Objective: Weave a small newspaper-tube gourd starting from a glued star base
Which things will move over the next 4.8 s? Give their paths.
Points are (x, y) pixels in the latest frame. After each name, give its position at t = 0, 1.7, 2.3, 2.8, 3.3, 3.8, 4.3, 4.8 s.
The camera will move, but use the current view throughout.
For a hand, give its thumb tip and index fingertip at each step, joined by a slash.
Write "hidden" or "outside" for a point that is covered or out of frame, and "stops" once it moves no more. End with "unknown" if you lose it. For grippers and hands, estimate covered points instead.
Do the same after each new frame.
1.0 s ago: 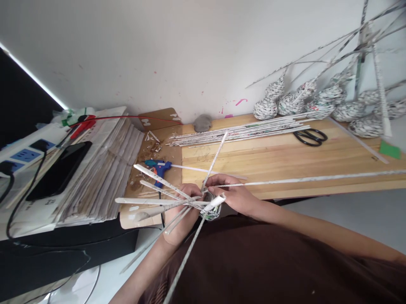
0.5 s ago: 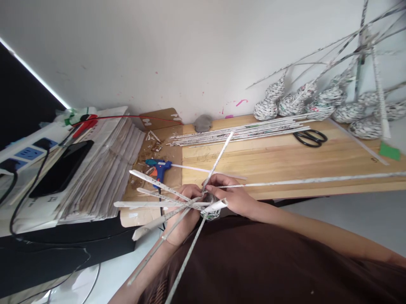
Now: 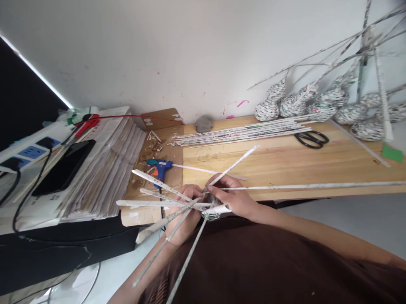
partly woven newspaper-tube gourd with spokes: (211, 208) (207, 197) (206, 199) stops
left hand: (204, 197)/(204, 199) (196, 190)/(198, 190) (195, 189)/(202, 185) (198, 191)/(204, 190) (199, 191)/(206, 188) (199, 191)/(205, 190) (202, 189)/(207, 186) (202, 189)/(206, 189)
right hand: (207, 187)/(208, 187) (215, 185)/(209, 184) (210, 183)/(208, 183) (210, 184)/(212, 180) (213, 187)/(208, 187) (214, 187)/(207, 188) (214, 188)/(211, 183) (244, 187)/(220, 180)

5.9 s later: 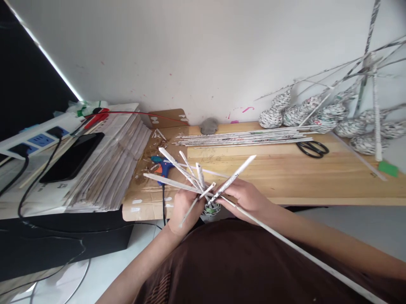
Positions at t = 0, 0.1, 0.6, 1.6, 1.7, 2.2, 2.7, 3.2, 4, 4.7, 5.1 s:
partly woven newspaper-tube gourd with spokes: (211, 203) (212, 203) (213, 203) (212, 198) (212, 198) (211, 199) (211, 200) (210, 198) (200, 187) (202, 192) (197, 191)
left hand: (203, 191)/(211, 187) (204, 192)/(213, 187) (204, 191)/(210, 192) (201, 189)/(204, 186) (201, 189)/(205, 185) (200, 189)/(207, 186) (199, 190)/(207, 187) (196, 190)/(205, 186) (187, 181)/(194, 175) (192, 186)/(197, 179) (189, 186)/(195, 178)
right hand: (219, 200)/(210, 199) (217, 201)/(208, 202) (220, 195)/(215, 192) (216, 180)/(215, 176) (214, 185)/(215, 181) (221, 178)/(219, 174) (218, 196)/(224, 201) (221, 194)/(224, 201) (250, 198)/(253, 199) (209, 188)/(208, 189) (209, 188)/(208, 188)

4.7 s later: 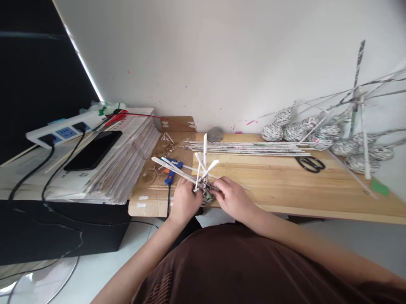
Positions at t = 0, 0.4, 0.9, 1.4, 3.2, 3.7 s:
partly woven newspaper-tube gourd with spokes: (206, 193) (203, 192) (203, 191) (203, 193) (207, 203) (206, 203)
left hand: (197, 187)/(202, 182) (195, 186)/(201, 180) (198, 180)/(204, 180) (195, 186)/(197, 185) (210, 189)/(205, 174) (175, 158)/(201, 163)

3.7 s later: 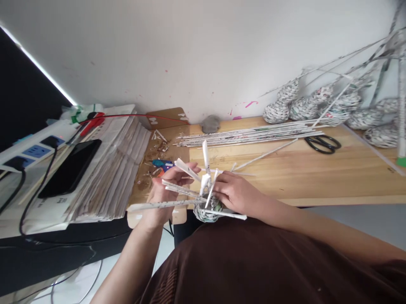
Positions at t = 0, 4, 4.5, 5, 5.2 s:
partly woven newspaper-tube gourd with spokes: (208, 208) (212, 200) stops
right hand: (213, 192)/(211, 195) (215, 188)/(213, 180) (215, 189)/(213, 189) (217, 181)/(216, 182) (218, 182)/(216, 181)

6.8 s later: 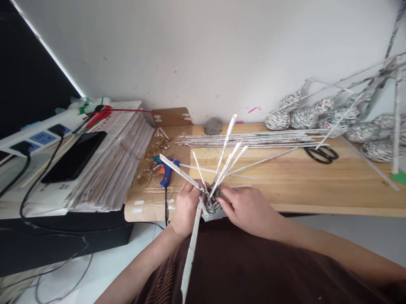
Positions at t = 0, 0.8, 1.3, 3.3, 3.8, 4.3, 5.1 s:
partly woven newspaper-tube gourd with spokes: (212, 200) (212, 204) (210, 206) (210, 208) (210, 202) stops
left hand: (205, 191)/(211, 189) (203, 194)/(210, 192) (202, 193)/(206, 191) (205, 194)/(209, 194) (204, 195)/(205, 196) stops
right hand: (220, 198)/(221, 196) (217, 188)/(211, 188) (214, 194)/(208, 195) (221, 192)/(219, 191) (216, 194)/(213, 196) (217, 196)/(207, 191) (219, 196)/(213, 197)

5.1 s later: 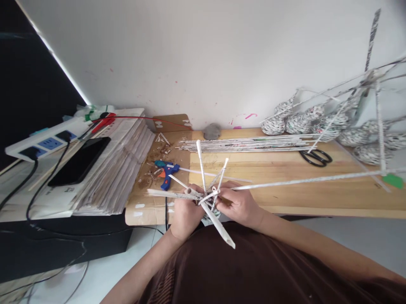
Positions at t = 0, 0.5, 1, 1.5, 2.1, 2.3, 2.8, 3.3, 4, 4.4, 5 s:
left hand: (204, 196)/(204, 197) (202, 198)/(205, 195) (203, 196)/(205, 195) (203, 198)/(209, 198) (207, 201)/(214, 196) (208, 201)/(212, 200) (207, 201)/(211, 201) (203, 197)/(206, 199) stops
right hand: (217, 197)/(212, 199) (220, 196)/(218, 200) (226, 195)/(223, 204) (225, 189)/(223, 185) (224, 201)/(223, 205) (224, 205)/(223, 207) (219, 199)/(222, 195) (220, 200)/(218, 193) (214, 200)/(206, 202) (219, 185)/(220, 180) (219, 191)/(222, 192)

